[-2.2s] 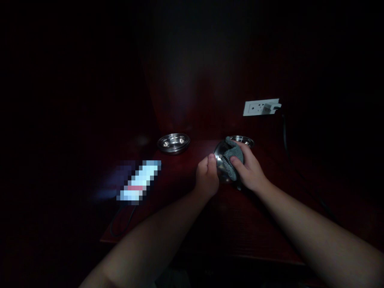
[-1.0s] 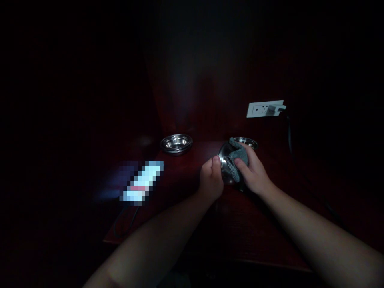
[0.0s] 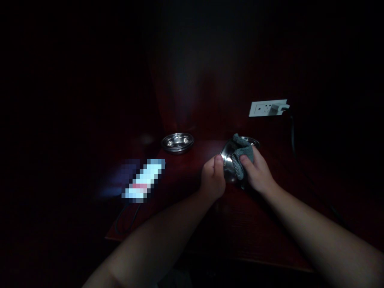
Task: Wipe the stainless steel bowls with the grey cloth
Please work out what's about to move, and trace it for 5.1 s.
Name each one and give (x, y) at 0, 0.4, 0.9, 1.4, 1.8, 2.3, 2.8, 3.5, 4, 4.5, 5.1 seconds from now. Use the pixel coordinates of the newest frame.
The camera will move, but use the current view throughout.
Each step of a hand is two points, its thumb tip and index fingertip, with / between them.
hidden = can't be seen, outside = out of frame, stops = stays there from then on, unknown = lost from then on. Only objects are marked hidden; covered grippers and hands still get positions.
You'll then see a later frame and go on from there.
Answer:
left hand: (218, 155)/(226, 167) (218, 155)/(225, 168) (218, 155)/(226, 167) (219, 155)/(226, 167) (218, 154)/(227, 166) (219, 155)/(227, 167) (232, 160)/(233, 163) (226, 161)/(233, 159) (230, 161)/(236, 162) (228, 161)/(234, 164) (227, 161)/(235, 167)
right hand: (240, 156)/(237, 145) (239, 155)/(237, 144) (238, 158)/(238, 143) (237, 158)/(238, 142) (237, 158)/(238, 142) (230, 168)/(237, 140) (228, 172)/(234, 141) (232, 166)/(235, 141) (231, 168)/(234, 139) (237, 161)/(232, 141) (238, 157)/(235, 140)

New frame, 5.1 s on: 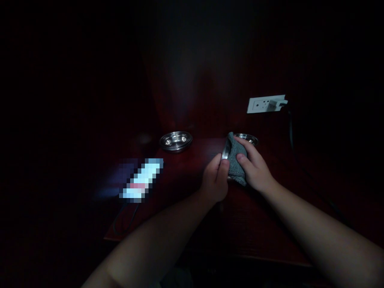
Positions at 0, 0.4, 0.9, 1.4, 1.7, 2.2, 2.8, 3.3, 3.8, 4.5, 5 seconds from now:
stainless steel bowl: (227, 155) (227, 154) (228, 154) (228, 155) (228, 156) (228, 156) (226, 154) (216, 147) (220, 147) (231, 146) (234, 149)
grey cloth: (236, 159) (237, 159) (238, 159) (239, 159) (240, 159) (242, 160) (240, 161) (230, 160) (233, 157) (248, 148) (254, 148)
left hand: (225, 159)/(233, 165) (224, 159)/(232, 164) (224, 159)/(232, 164) (222, 158)/(230, 165) (222, 157)/(229, 166) (219, 156)/(229, 164) (217, 155)/(228, 162) (207, 148)/(219, 149) (213, 147)/(225, 141) (250, 177)/(254, 163) (248, 177)/(251, 180)
right hand: (236, 155)/(233, 138) (240, 151)/(233, 140) (242, 151)/(234, 140) (244, 149)/(234, 141) (244, 148)/(234, 141) (246, 146)/(234, 140) (242, 147)/(232, 144) (235, 155)/(231, 140) (236, 157)/(233, 138) (252, 150)/(243, 137) (260, 143)/(249, 136)

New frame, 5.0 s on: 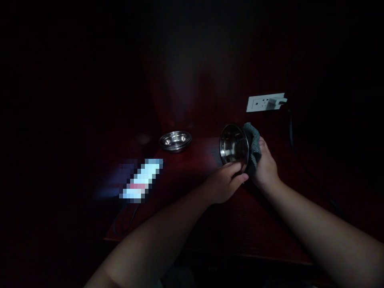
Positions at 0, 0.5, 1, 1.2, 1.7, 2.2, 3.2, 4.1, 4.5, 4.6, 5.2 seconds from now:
stainless steel bowl: (234, 147) (247, 149) (246, 150) (245, 149) (244, 149) (244, 149) (244, 150) (237, 150) stops
grey cloth: (254, 146) (258, 146) (262, 145) (262, 146) (261, 147) (261, 147) (261, 148) (249, 153) stops
left hand: (248, 176)/(251, 178) (240, 165)/(252, 168) (239, 167)/(252, 168) (239, 166)/(250, 168) (243, 170)/(257, 166) (242, 169)/(255, 167) (242, 169)/(254, 167) (237, 166)/(247, 165) stops

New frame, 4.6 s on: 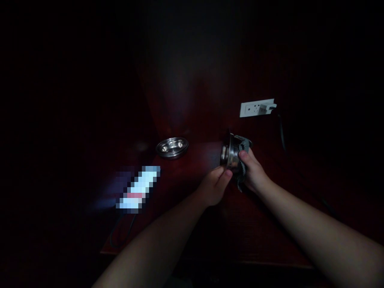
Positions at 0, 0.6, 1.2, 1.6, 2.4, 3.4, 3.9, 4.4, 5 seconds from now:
stainless steel bowl: (231, 154) (231, 154) (231, 151) (227, 153) (225, 156) (220, 154) (219, 164) (216, 162) (214, 157)
grey cloth: (243, 158) (244, 158) (240, 153) (236, 153) (238, 157) (230, 156) stops
left hand: (231, 170)/(241, 168) (231, 169)/(241, 170) (230, 168)/(240, 171) (229, 166)/(238, 169) (213, 157)/(227, 159) (219, 159)/(231, 165) (203, 153)/(217, 160) (199, 153)/(215, 150) (202, 152)/(221, 146)
right hand: (240, 150)/(235, 145) (241, 150)/(235, 144) (232, 157)/(237, 137) (233, 168)/(234, 138) (239, 149)/(235, 140) (226, 162)/(232, 138) (227, 161)/(228, 141) (230, 156)/(230, 142) (224, 164)/(227, 142)

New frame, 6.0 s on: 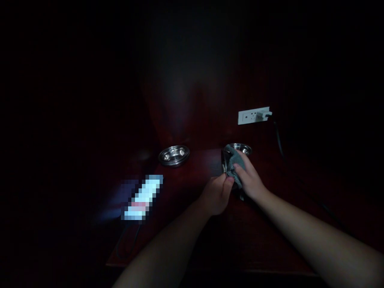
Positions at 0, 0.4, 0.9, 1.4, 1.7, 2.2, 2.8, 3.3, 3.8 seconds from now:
stainless steel bowl: (227, 164) (232, 165) (225, 162) (223, 159) (219, 166) (219, 168) (219, 167) (215, 165) (219, 161)
grey cloth: (236, 166) (241, 172) (235, 173) (232, 165) (230, 167) (233, 167) (234, 169) (230, 167) (232, 164)
left hand: (231, 177)/(234, 188) (231, 177)/(239, 183) (224, 170)/(233, 167) (220, 168)/(229, 178) (215, 169)/(222, 182) (209, 166)/(219, 177) (210, 167)/(221, 175) (208, 166)/(221, 172) (220, 170)/(228, 170)
right hand: (233, 164)/(232, 150) (240, 156)/(228, 155) (235, 159)/(223, 156) (226, 171)/(233, 146) (225, 173)/(226, 150) (232, 160)/(226, 152) (231, 159)/(229, 156) (220, 177)/(224, 153) (223, 173)/(228, 148)

